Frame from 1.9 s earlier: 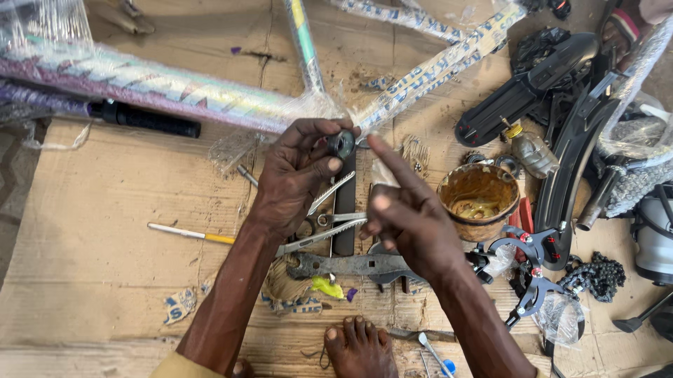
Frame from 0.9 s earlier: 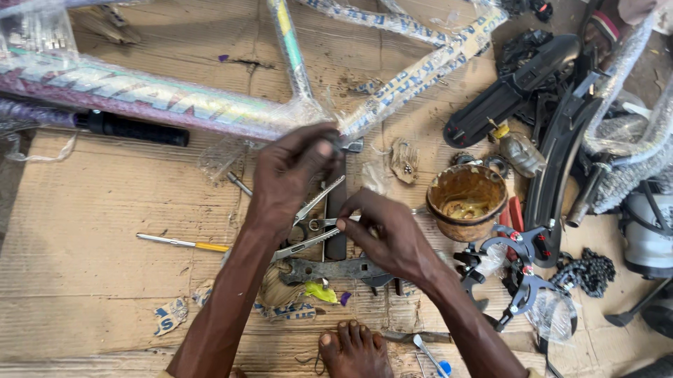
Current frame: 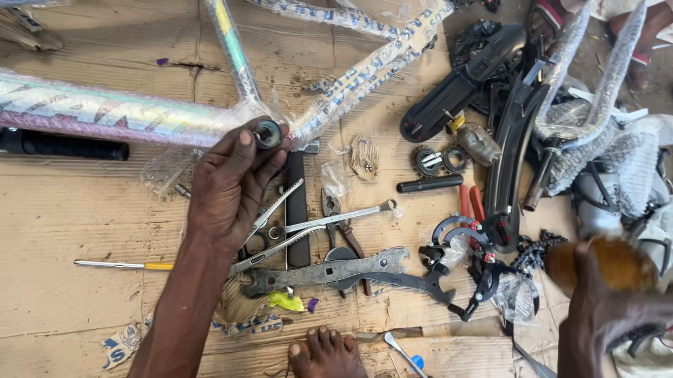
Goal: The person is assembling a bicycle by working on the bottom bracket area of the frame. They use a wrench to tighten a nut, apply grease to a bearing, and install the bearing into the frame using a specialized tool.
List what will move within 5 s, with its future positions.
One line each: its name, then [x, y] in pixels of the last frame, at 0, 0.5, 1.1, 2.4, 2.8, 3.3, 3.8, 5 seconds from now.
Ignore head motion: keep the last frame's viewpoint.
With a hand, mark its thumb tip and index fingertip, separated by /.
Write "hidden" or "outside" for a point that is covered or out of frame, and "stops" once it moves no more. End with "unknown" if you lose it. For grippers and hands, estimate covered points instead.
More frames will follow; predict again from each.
round metal bearing cup: [267, 134] [286, 136] [306, 154] [351, 144] [306, 146] [309, 158] [309, 155] [300, 155]
brown grease tub: [602, 268] [568, 280] stops
paper wrapper of ball bearings: [364, 156] [364, 156] [372, 151] hidden hidden [382, 222] stops
left hand: [247, 134]/[266, 123] [270, 136]/[288, 133] [288, 155]/[304, 153] [337, 155]/[340, 143] [285, 147]/[305, 142] [289, 153]/[304, 154] [285, 155]/[303, 156] [285, 159]/[296, 156]
right hand: [296, 359]/[295, 341] [417, 234]/[422, 221] [381, 152]/[386, 147] [345, 175]/[324, 177] [339, 206]/[334, 203] [319, 160]/[308, 145] [325, 162]/[318, 151] [330, 189]/[319, 166]

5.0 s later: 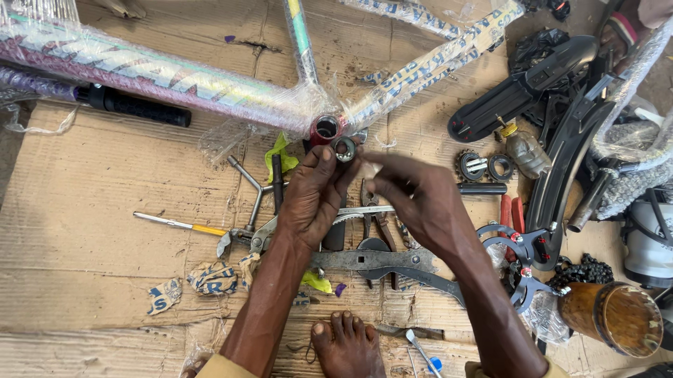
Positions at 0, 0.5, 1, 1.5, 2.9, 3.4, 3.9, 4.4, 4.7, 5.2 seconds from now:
round metal bearing cup: [343, 149] [348, 154] [330, 140] [335, 141] [351, 154] [352, 158] [350, 160] [349, 161] [350, 160] [355, 160]
dark toothed sprocket: [471, 165] [471, 165] [471, 165] [471, 165] [477, 164] [476, 163] [485, 155] [455, 136] stops
left hand: [328, 152]/[339, 150] [335, 150]/[348, 149] [317, 140]/[328, 134] [317, 138]/[329, 135] [335, 149]/[348, 148] [335, 152]/[347, 152] [332, 155]/[346, 157] [332, 155]/[346, 155] [335, 155]/[349, 156] [338, 157]/[348, 159]
right hand: [371, 187]/[362, 163] [362, 168]/[353, 143] [387, 210]/[400, 180] [493, 159]/[495, 152] [486, 159]/[485, 149] [487, 158]/[484, 147] [493, 154]/[490, 146] [504, 148]/[500, 146] [500, 164]/[497, 158] [492, 167]/[484, 156]

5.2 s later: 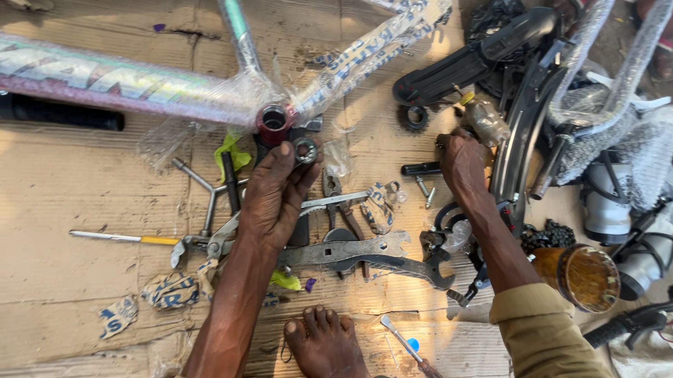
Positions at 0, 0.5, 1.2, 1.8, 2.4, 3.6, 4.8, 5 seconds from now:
right hand: [449, 147]/[441, 136] [435, 147]/[433, 148] [424, 148]/[424, 146] [399, 150]/[398, 147] [331, 157]/[331, 151] [312, 163]/[299, 148] [313, 161]/[295, 143] [323, 160]/[308, 149]

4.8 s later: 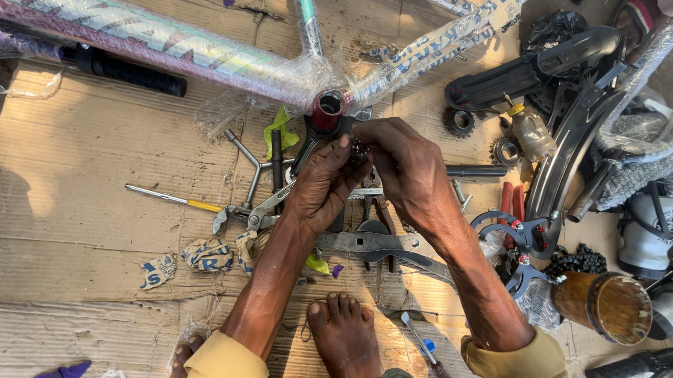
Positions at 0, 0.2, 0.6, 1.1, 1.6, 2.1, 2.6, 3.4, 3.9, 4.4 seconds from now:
round metal bearing cup: [359, 148] [361, 146] [359, 142] [353, 140] [348, 138] [347, 145] [362, 154] [417, 135] stops
plastic-wrapped bicycle frame: [311, 80] [311, 80] [311, 80] [311, 80] [311, 80] [311, 80] [311, 80] [311, 80] [311, 80] [308, 60]
left hand: [344, 140]/[356, 142] [342, 142]/[354, 143] [341, 145]/[348, 144] [340, 150]/[338, 145] [329, 135]/[343, 128] [332, 128]/[343, 149] [353, 138]/[361, 156] [316, 132]/[311, 140] [277, 100]/[306, 128] [284, 88]/[299, 122]
right hand: [373, 151]/[360, 131] [380, 152]/[367, 138] [376, 170]/[360, 152] [361, 194]/[358, 147] [363, 192]/[346, 148] [374, 181]/[356, 145] [360, 173]/[367, 140] [520, 170]/[516, 159] [513, 199]/[512, 187] [353, 211]/[347, 198]

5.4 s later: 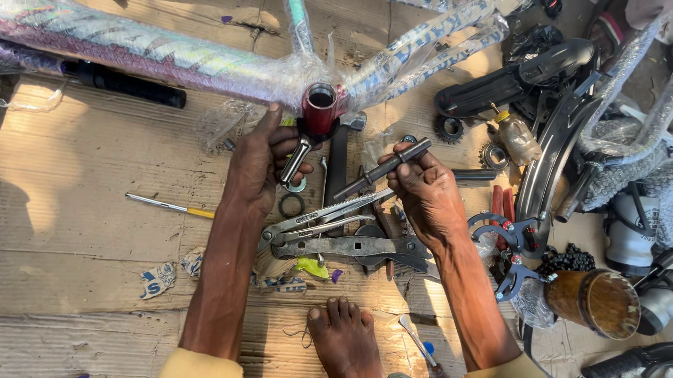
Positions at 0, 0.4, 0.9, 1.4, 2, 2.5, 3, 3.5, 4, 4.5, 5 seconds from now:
round metal bearing cup: [409, 141] [409, 141] [409, 141] [409, 141] [409, 141] [409, 141] [408, 114] [318, 85] [318, 97] stops
black axle spindle: [383, 170] [372, 166] [392, 58] [358, 58] [334, 74] [320, 87] [320, 87] hidden hidden hidden hidden
black wrench with shiny handle: [297, 160] [295, 159] [286, 155] [293, 144] [294, 145] [290, 149] [289, 150] [287, 155] stops
left hand: [273, 105]/[304, 131] [268, 106]/[304, 130] [273, 108]/[297, 123] [268, 109]/[297, 124] [258, 114]/[296, 125] [248, 116]/[292, 126] [245, 118]/[293, 127] stops
right hand: [400, 168]/[398, 151] [389, 164]/[386, 145] [413, 49]/[432, 30] [360, 48]/[372, 22] [330, 64]/[336, 35] [402, 98]/[412, 82] [401, 112]/[405, 95] [310, 97]/[320, 55] [318, 106]/[294, 93] [315, 107]/[294, 90] [306, 104]/[315, 95]

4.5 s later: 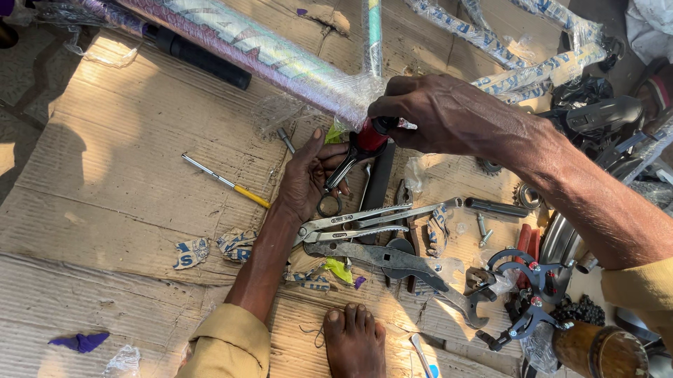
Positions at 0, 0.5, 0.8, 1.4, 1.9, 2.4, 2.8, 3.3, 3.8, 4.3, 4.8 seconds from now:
black wrench with shiny handle: [341, 171] [341, 169] [340, 174] [340, 173] [338, 174] [337, 174] [336, 175] [360, 181] [342, 179] stops
left hand: [315, 134]/[349, 149] [314, 134]/[350, 150] [311, 135]/[348, 151] [311, 135]/[350, 151] [312, 135]/[349, 151] [312, 136]/[349, 152] [311, 135]/[348, 151] [326, 148]/[364, 156] [316, 139]/[351, 154] stops
right hand: [391, 137]/[375, 117] [381, 131]/[389, 124] [383, 139]/[378, 127] [378, 136]/[398, 127] [377, 138]/[385, 123] [379, 137]/[380, 123] [372, 132]/[392, 128] [386, 137]/[406, 124] [394, 145]/[384, 130] [378, 134]/[404, 132] [378, 140]/[403, 123]

